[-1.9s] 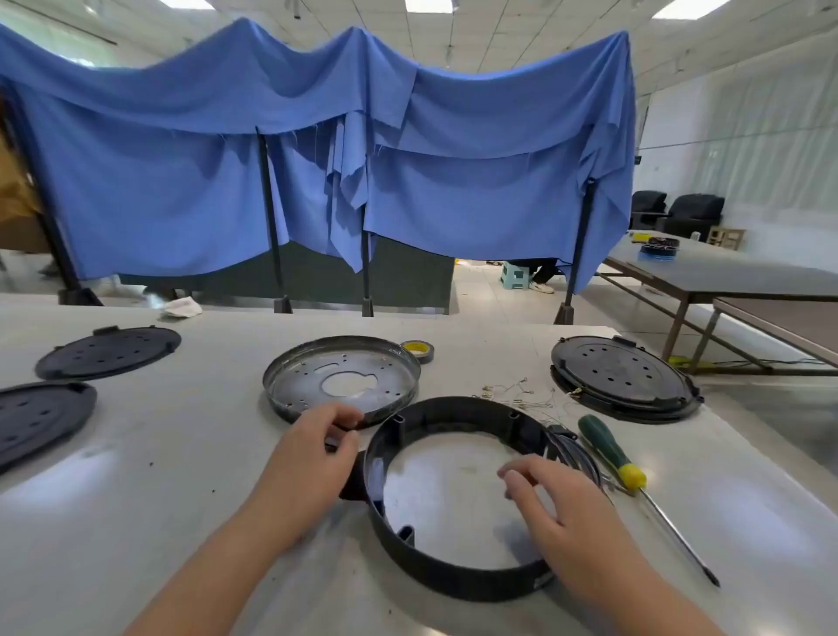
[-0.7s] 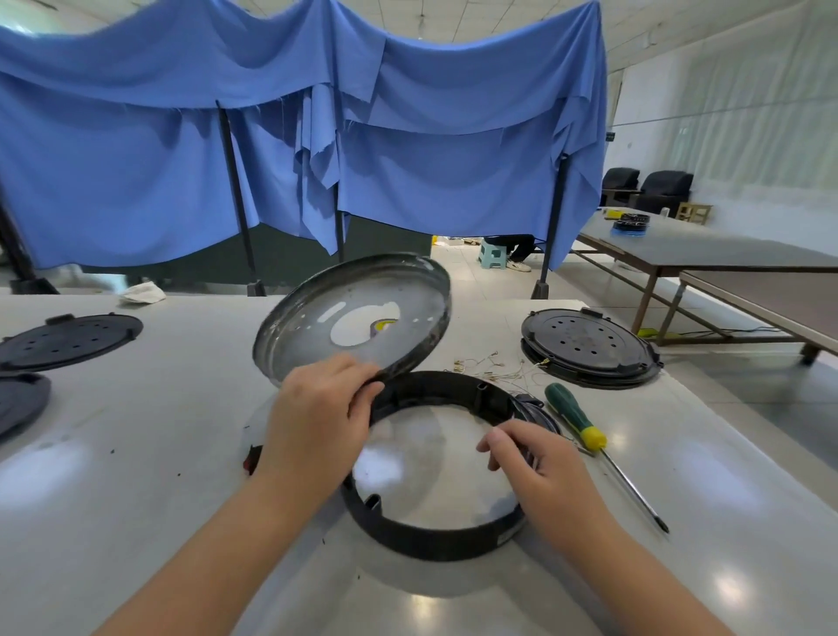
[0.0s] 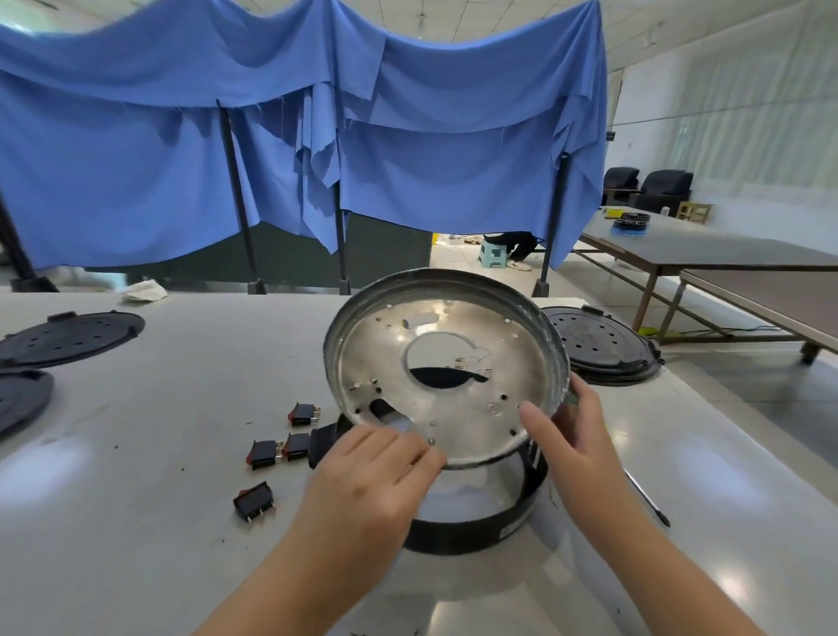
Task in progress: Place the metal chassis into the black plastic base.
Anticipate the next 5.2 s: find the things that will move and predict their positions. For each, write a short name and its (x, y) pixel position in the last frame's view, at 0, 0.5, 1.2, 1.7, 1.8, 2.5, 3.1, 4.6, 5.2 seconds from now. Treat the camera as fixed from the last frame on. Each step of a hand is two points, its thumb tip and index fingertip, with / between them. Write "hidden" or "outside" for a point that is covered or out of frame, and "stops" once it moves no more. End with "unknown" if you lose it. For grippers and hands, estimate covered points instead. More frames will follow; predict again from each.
round metal chassis: (445, 367) (456, 383) (451, 409) (456, 417) (456, 422) (444, 428) (441, 427) (447, 407) (441, 343)
black plastic ring base: (448, 505) (448, 505) (448, 505) (448, 505) (448, 505) (448, 505) (448, 505) (443, 496) (444, 393)
left hand: (414, 457)/(431, 458) (440, 468)/(425, 453) (355, 412)/(371, 401) (361, 408)/(359, 401) (354, 412)/(357, 407) (350, 420)/(343, 417) (335, 403)/(354, 420) (339, 459)/(341, 379) (331, 377)/(352, 350)
right hand: (519, 404)/(546, 363) (550, 398)/(560, 375) (545, 414)/(541, 401) (553, 404)/(550, 403) (549, 405)/(551, 407) (538, 418)/(543, 417) (548, 410)/(543, 422) (559, 392)/(543, 377) (556, 349)/(531, 352)

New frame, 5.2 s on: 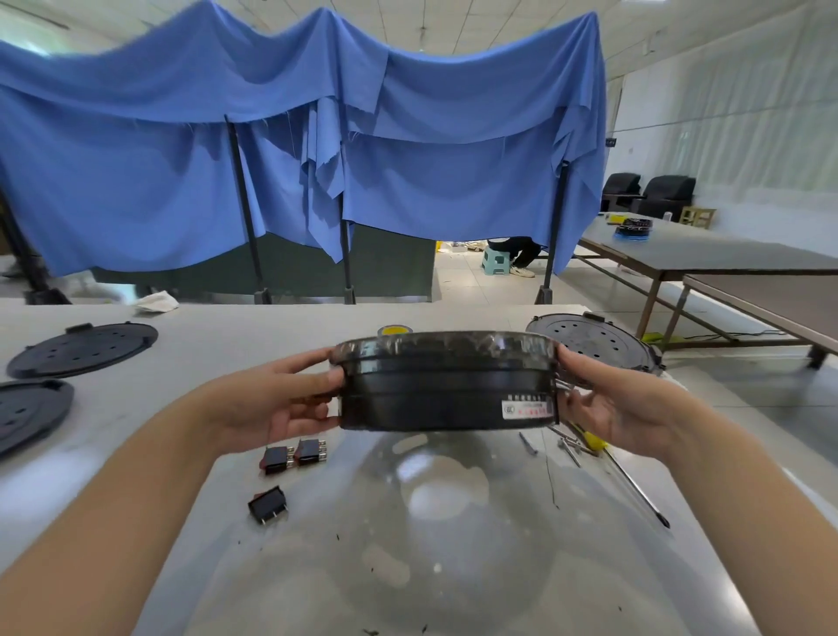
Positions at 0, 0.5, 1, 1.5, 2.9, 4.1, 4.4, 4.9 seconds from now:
round metal chassis: (445, 351) (446, 306) (446, 299) (445, 295) (446, 387) (441, 440) (433, 446) (446, 447)
black plastic ring base: (448, 399) (446, 368) (446, 364) (444, 361) (446, 446) (442, 539) (433, 548) (435, 550)
left hand: (340, 385)/(359, 358) (348, 357)/(353, 364) (350, 345)/(352, 353) (344, 342)/(350, 348) (338, 361)/(348, 364) (328, 425)/(343, 439) (321, 429)/(339, 454) (308, 431)/(317, 445)
right hand: (556, 356)/(532, 359) (552, 331)/(533, 346) (548, 322)/(529, 335) (543, 317)/(526, 330) (547, 359)/(531, 352) (560, 436)/(541, 405) (548, 445)/(522, 430) (567, 428)/(553, 426)

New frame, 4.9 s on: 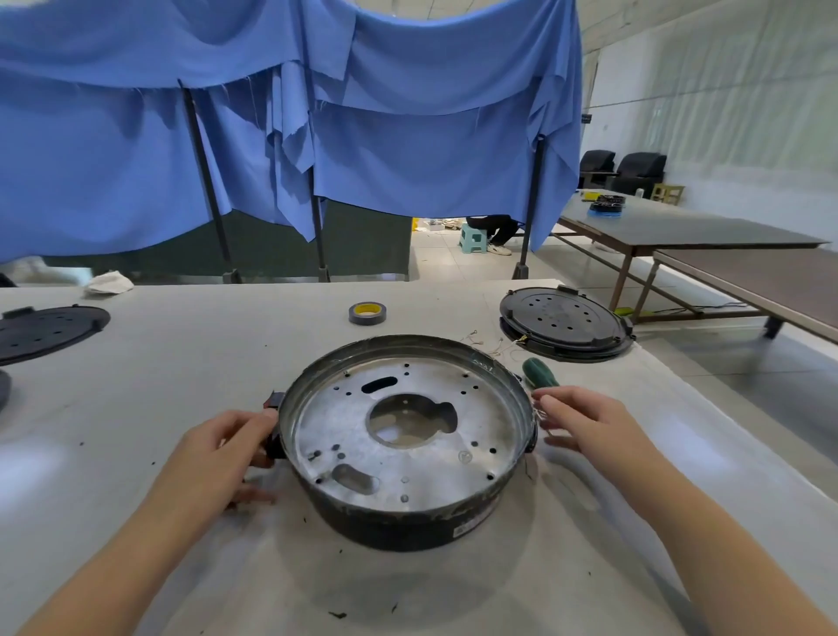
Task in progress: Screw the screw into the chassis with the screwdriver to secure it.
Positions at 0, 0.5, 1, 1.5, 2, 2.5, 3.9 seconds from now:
round metal chassis: (407, 424) (407, 424) (407, 424) (420, 421) (408, 405) (402, 395) (410, 371)
long silver screw: hidden hidden hidden (576, 397) (496, 459) (486, 449) hidden
left hand: (273, 412)/(283, 426) (353, 401)/(356, 395) (509, 501)/(510, 440) (497, 509)/(494, 466) (465, 521)/(456, 496) (445, 490)/(436, 479) (476, 455)/(456, 450)
right hand: (541, 400)/(527, 398) (539, 415)/(539, 410) (557, 432)/(561, 421) (574, 390)/(572, 392) (492, 444)/(487, 442) (476, 436)/(476, 433) (466, 419)/(479, 422)

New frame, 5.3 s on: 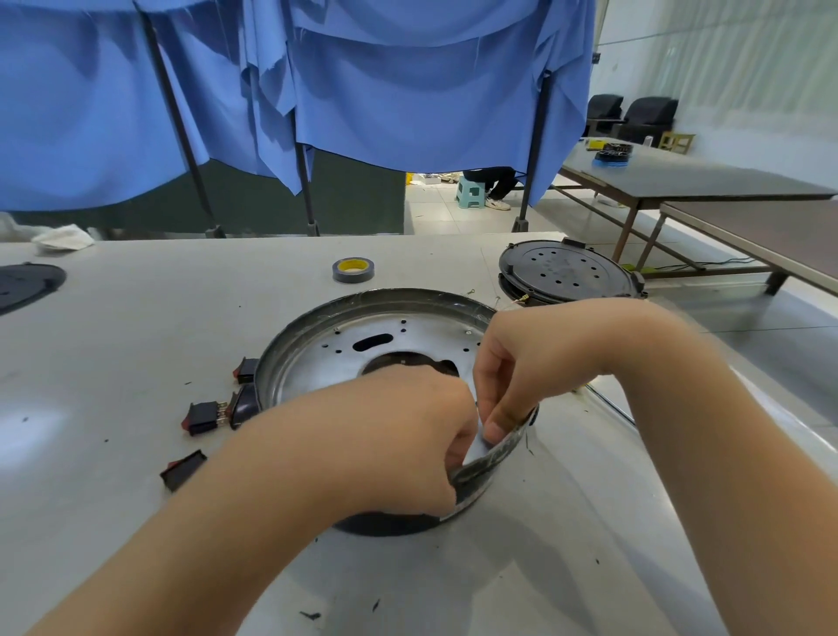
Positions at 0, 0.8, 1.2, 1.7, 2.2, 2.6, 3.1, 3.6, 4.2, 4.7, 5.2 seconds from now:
round metal chassis: (393, 363) (385, 377) (386, 380) (385, 381) (385, 373) stops
green and yellow screwdriver: (606, 404) (606, 404) (606, 404) (606, 404) (606, 404) (606, 404) (581, 375) (577, 300) (504, 264) (540, 259) (544, 283)
left hand: (459, 469)/(441, 462) (453, 487)/(440, 478) (458, 492)/(445, 474) (455, 495)/(444, 478) (499, 519)/(442, 475) (496, 418)/(496, 416) (504, 426)/(514, 434) (510, 433)/(503, 436) (497, 434)/(505, 435) (507, 434)/(504, 437) (509, 435)/(508, 438)
right hand: (472, 445)/(481, 432) (469, 463)/(483, 445) (471, 458)/(476, 444) (480, 450)/(479, 443) (454, 404)/(485, 416) (534, 338)/(544, 343) (529, 365)/(552, 344) (535, 278)/(551, 273) (487, 233)/(491, 227) (498, 231)/(508, 209) (486, 248)/(491, 217)

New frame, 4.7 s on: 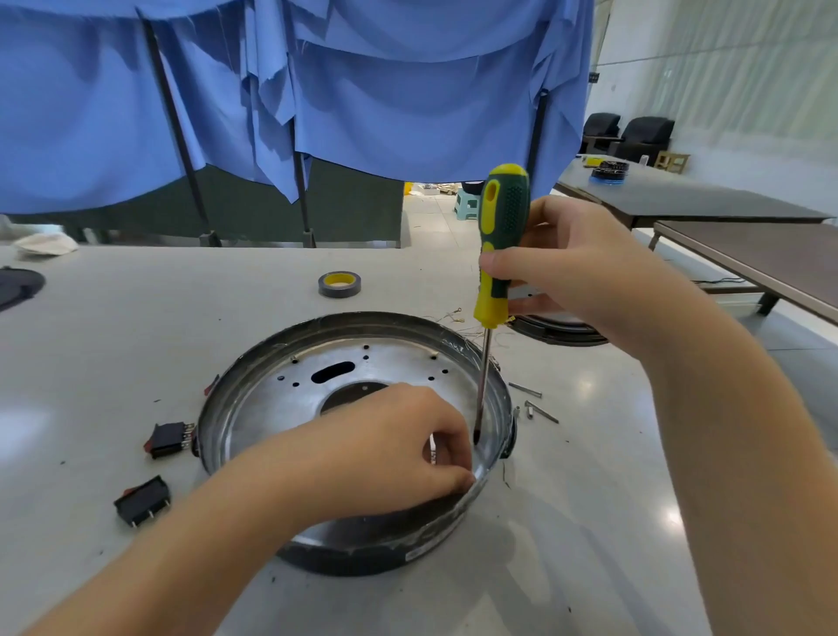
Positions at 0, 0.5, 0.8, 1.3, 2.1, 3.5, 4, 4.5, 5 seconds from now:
black plastic ring base: (361, 560) (361, 560) (361, 560) (361, 560) (361, 560) (364, 557) (361, 556) (358, 557) (455, 510)
green and yellow screwdriver: (491, 311) (489, 338) (482, 345) (516, 305) (547, 434) (545, 471) stops
left hand: (478, 471)/(475, 474) (480, 472)/(479, 475) (473, 467)/(490, 479) (472, 473)/(477, 478) (476, 470)/(481, 478) (481, 476)/(480, 490) (476, 470)/(471, 477) (483, 436)/(473, 425) (470, 502)/(497, 448)
right hand: (474, 259)/(486, 236) (461, 276)/(469, 244) (459, 256)/(470, 225) (494, 219)/(514, 194) (502, 382)/(508, 377) (493, 412)/(499, 406) stops

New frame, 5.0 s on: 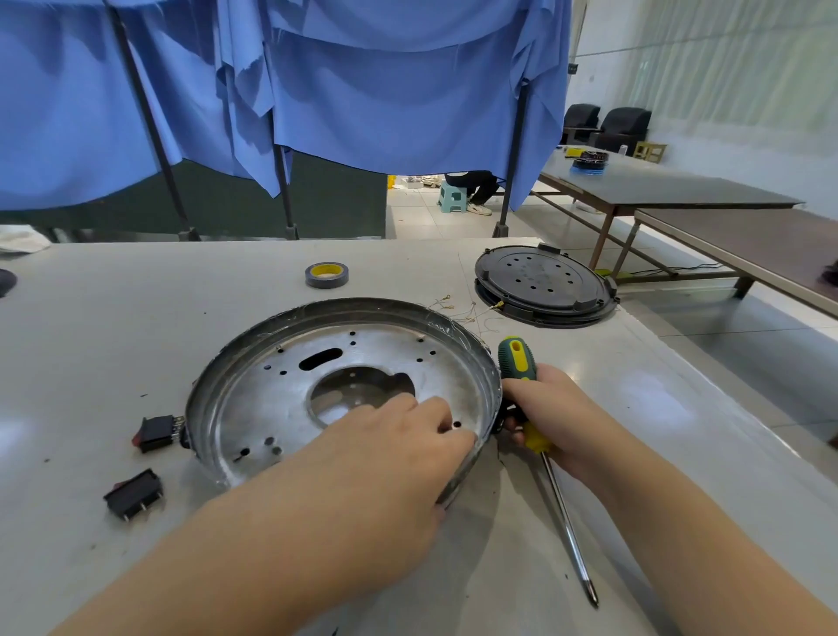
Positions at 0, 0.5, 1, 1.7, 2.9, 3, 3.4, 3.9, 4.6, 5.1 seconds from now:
round metal chassis: (344, 393) (345, 393) (341, 396) (340, 395) (346, 395) (347, 394) (345, 396) (347, 395) (351, 414) (351, 414)
black plastic ring base: (452, 488) (453, 481) (449, 484) (449, 477) (458, 466) stops
green and yellow screwdriver: (538, 439) (535, 437) (537, 438) (541, 439) (508, 297) (511, 294) (491, 309) (439, 311) (458, 319) (449, 314)
left hand: (467, 478)/(491, 424) (430, 511)/(444, 450) (427, 514)/(440, 474) (427, 506)/(434, 476) (439, 495)/(427, 491) (438, 495)/(428, 491) (436, 504)/(426, 486) (442, 504)/(435, 485) (477, 387)/(452, 376) (477, 345)/(468, 321)
right hand: (483, 390)/(488, 387) (481, 387)/(486, 384) (479, 387)/(489, 383) (482, 390)/(500, 387) (550, 174)/(510, 205) (559, 170)/(517, 202) (523, 188)/(495, 210) (432, 203)/(414, 217) (370, 273)/(458, 259) (384, 249)/(410, 239)

